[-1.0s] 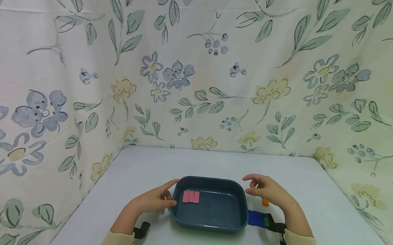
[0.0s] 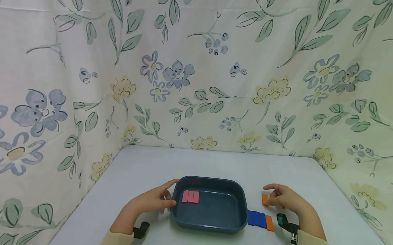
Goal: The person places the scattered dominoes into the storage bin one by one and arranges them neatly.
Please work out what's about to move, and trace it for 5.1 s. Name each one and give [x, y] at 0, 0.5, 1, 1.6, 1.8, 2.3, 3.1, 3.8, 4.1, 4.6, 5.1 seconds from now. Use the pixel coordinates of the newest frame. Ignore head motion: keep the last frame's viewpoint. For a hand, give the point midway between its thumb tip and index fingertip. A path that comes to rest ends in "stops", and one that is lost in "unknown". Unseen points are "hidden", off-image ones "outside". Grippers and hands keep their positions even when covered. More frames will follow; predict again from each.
orange domino: [265, 199] [265, 199] [265, 198] [259, 190] [256, 187] [247, 185] [230, 184] [217, 186] [212, 189] [204, 190] [203, 195]
right hand: [266, 198] [266, 203] [267, 201] [261, 192] [257, 190] [249, 187] [231, 185] [218, 188] [212, 191] [205, 192] [204, 197]

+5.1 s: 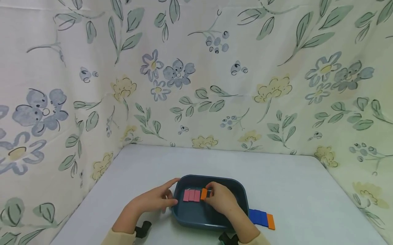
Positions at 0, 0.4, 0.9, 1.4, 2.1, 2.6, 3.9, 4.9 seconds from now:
blue domino: [252, 216] [252, 216] [252, 216] [252, 216] [252, 216] hidden [253, 217] [255, 206]
right hand: [205, 196] [207, 197] [207, 199] [206, 201] [206, 202] [215, 206] [254, 219] [259, 210]

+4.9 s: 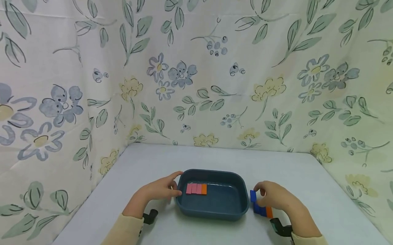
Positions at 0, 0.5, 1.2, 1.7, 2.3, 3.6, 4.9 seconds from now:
blue domino: [253, 196] [253, 186] [233, 192] [214, 191] [192, 198] [186, 200] [187, 199]
right hand: [257, 200] [256, 190] [234, 195] [216, 194] [194, 201] [189, 201] [195, 197]

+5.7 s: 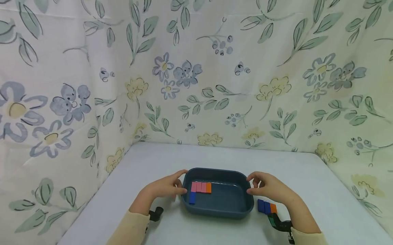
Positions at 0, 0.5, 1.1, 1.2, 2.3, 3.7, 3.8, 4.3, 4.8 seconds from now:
blue domino: [261, 206] [261, 206] [259, 203] [258, 202] [255, 196] [237, 189] [235, 190] [223, 187] [210, 187]
right hand: [247, 190] [262, 205] [261, 205] [260, 204] [259, 200] [240, 193] [237, 192] [225, 191] [213, 190]

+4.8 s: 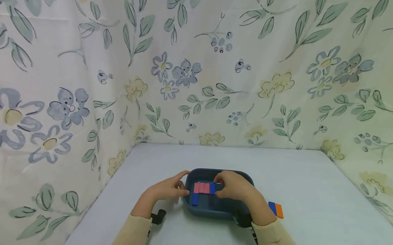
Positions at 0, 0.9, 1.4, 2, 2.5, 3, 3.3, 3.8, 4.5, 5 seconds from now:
blue domino: [212, 189] [201, 196] stops
blue domino: [273, 208] [273, 208] [273, 208] [273, 208] [273, 208] [273, 208] [273, 208] [273, 208] [271, 209] [268, 201]
right hand: [215, 191] [203, 199] [201, 200] [204, 198] [217, 192] [236, 189] [257, 193] [271, 208] [271, 211] [268, 203]

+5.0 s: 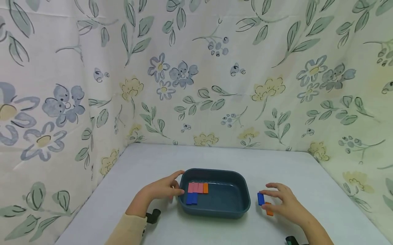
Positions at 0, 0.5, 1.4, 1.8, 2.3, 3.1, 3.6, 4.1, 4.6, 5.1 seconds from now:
blue domino: [261, 199] [242, 187] [202, 194] [199, 198] stops
right hand: [260, 201] [241, 189] [202, 195] [199, 199] [199, 200] [206, 194] [233, 195] [258, 198] [269, 211] [269, 211]

